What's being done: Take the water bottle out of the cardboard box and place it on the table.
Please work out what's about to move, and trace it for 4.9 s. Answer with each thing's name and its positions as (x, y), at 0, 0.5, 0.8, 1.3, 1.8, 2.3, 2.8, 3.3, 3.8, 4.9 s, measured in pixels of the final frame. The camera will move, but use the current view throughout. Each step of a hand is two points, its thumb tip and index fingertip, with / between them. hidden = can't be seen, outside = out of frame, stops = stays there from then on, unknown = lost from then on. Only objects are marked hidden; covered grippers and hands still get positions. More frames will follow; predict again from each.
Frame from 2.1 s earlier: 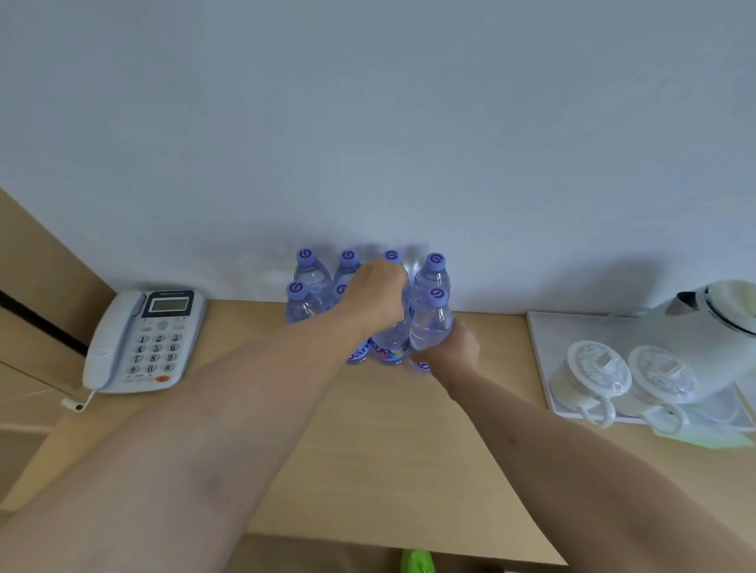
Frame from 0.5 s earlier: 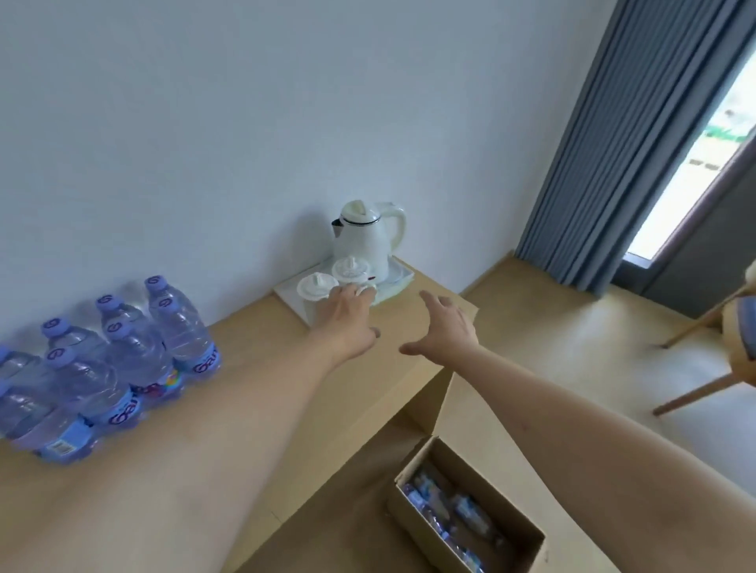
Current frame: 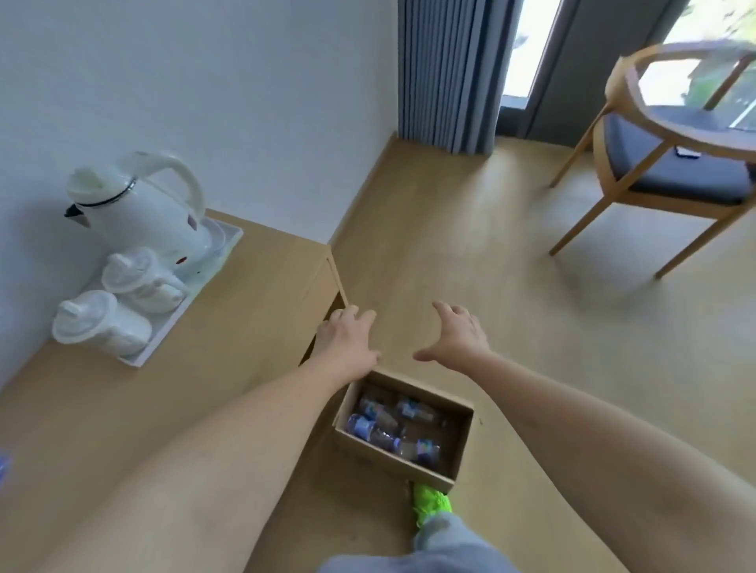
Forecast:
clear water bottle with blue cap: (371, 432) (371, 432) (371, 432) (370, 428) (372, 427) (395, 400) (368, 318) outside outside outside
clear water bottle with blue cap: (419, 450) (419, 450) (419, 450) (418, 452) (425, 451) (432, 410) (426, 310) (134, 385) outside outside
left hand: (382, 350)/(370, 311) (408, 394)/(401, 373) (397, 427)/(393, 411) (379, 439)/(391, 429) (379, 433)/(390, 428) (395, 411)/(403, 400) (379, 318)/(373, 293) (13, 439)/outside outside outside
right hand: (410, 354)/(435, 301) (438, 413)/(455, 388) (424, 444)/(434, 425) (416, 456)/(414, 443) (420, 459)/(424, 440) (433, 428)/(442, 410) (416, 339)/(433, 299) (123, 419)/(153, 347) outside outside

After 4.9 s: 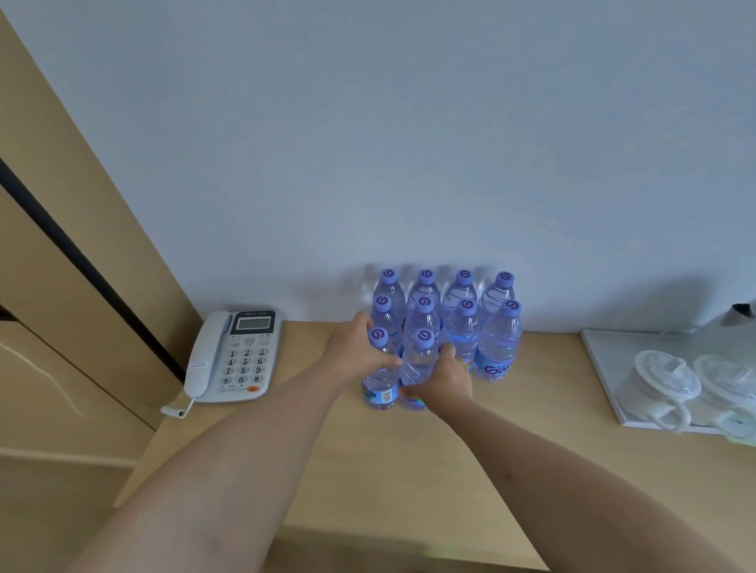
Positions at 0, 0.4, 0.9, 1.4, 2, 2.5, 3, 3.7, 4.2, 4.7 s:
clear water bottle with blue cap: outside outside outside outside outside outside outside outside outside (568, 417)
clear water bottle with blue cap: outside outside outside outside outside outside outside outside outside (650, 494)
left hand: (403, 362)/(374, 334) (440, 344)/(415, 295) outside outside outside outside outside outside outside (600, 457)/(590, 398)
right hand: (401, 390)/(437, 357) (453, 391)/(488, 346) outside outside outside outside outside outside outside (652, 510)/(691, 487)

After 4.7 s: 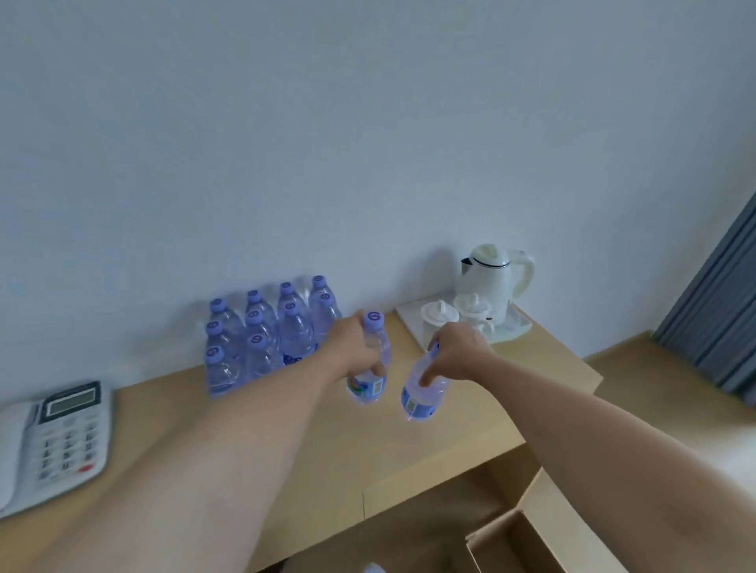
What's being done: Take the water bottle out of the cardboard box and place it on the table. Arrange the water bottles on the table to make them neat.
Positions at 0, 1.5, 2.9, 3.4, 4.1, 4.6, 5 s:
clear water bottle with blue cap: (370, 358) (308, 364) (301, 363) stops
clear water bottle with blue cap: (425, 384) (338, 348) (329, 350) (316, 347) stops
left hand: (384, 370)/(373, 337) (307, 356)/(307, 328) (276, 314)/(264, 309) (266, 321)/(253, 316) (254, 323)/(241, 318) stops
right hand: (420, 388)/(438, 366) (331, 341)/(339, 325) (329, 327)/(334, 325) (283, 341)/(303, 335) (291, 338)/(299, 333) (299, 328)/(280, 332) (291, 344)/(285, 332)

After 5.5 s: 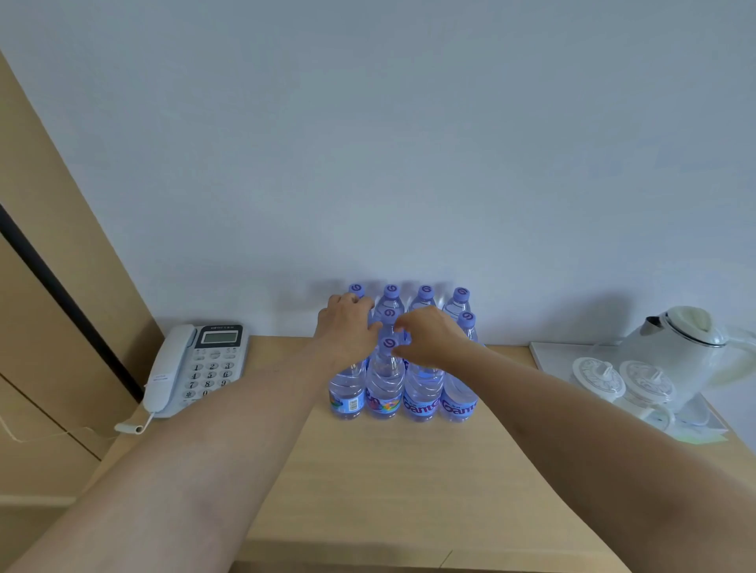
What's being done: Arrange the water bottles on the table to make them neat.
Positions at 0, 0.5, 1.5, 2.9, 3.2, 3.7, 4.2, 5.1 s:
left hand: (376, 321)/(369, 308) (341, 330)/(346, 310) (313, 332)/(322, 308) (306, 324)/(315, 299) (305, 325)/(315, 303) (301, 319)/(308, 300) (297, 321)/(303, 302) (280, 309)/(293, 290)
right hand: (391, 348)/(397, 334) (393, 345)/(376, 345) (324, 352)/(339, 347) (350, 341)/(332, 345) (332, 360)/(348, 347) (340, 358)/(343, 343) (339, 309)/(346, 309) (354, 316)/(349, 313)

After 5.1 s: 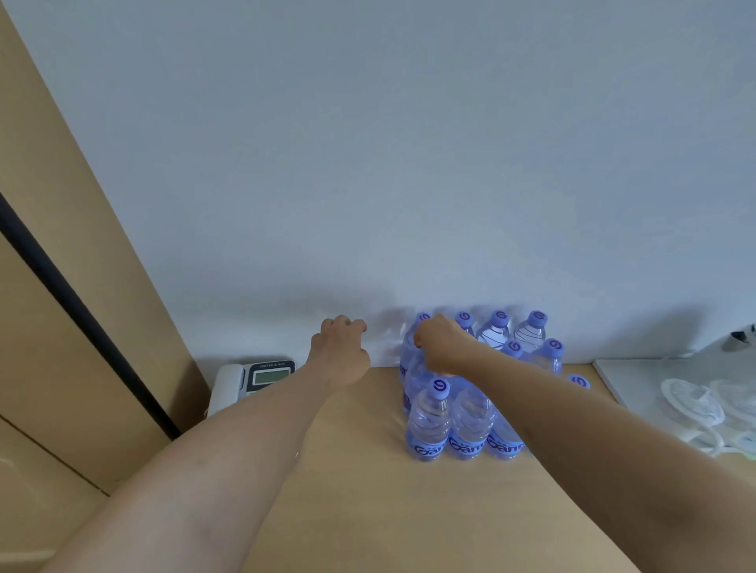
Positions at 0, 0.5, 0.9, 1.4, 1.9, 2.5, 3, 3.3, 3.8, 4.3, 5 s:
clear water bottle with blue cap: (418, 377) (417, 376) (417, 375) (418, 376) (430, 366) stops
left hand: (354, 348)/(361, 324) (358, 343)/(364, 321) (359, 343)/(365, 320) (360, 344)/(366, 320) (387, 343)/(391, 319) (408, 339)/(410, 319) (406, 339)/(408, 319) (406, 339)/(406, 318) (407, 341)/(408, 319) (413, 338)/(414, 319) (435, 334)/(436, 316)
right hand: (437, 352)/(437, 351) (438, 351)/(436, 351) (433, 352)/(432, 350) (433, 354)/(435, 352) (455, 346)/(476, 342) (458, 354)/(481, 348) (459, 356)/(486, 348) (484, 350)/(484, 353) (475, 351)/(482, 350) (484, 349)/(479, 354) (513, 351)/(523, 349)

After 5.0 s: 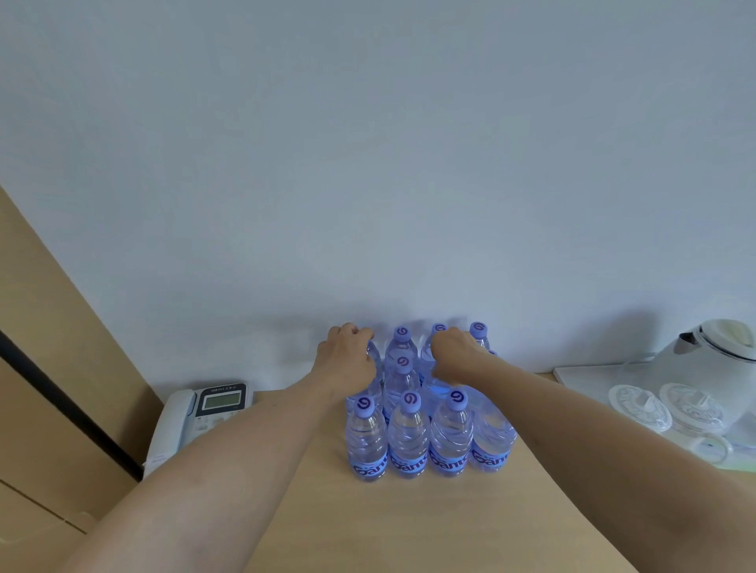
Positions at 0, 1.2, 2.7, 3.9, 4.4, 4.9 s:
left hand: (364, 352)/(368, 333) (378, 349)/(381, 329) (419, 345)/(417, 326) (411, 340)/(412, 326) (412, 336)/(412, 319) (407, 332)/(409, 318)
right hand: (445, 365)/(449, 362) (447, 372)/(429, 350) (486, 360)/(499, 357) (473, 334)/(490, 337) (489, 331)/(493, 328) (481, 333)/(487, 329)

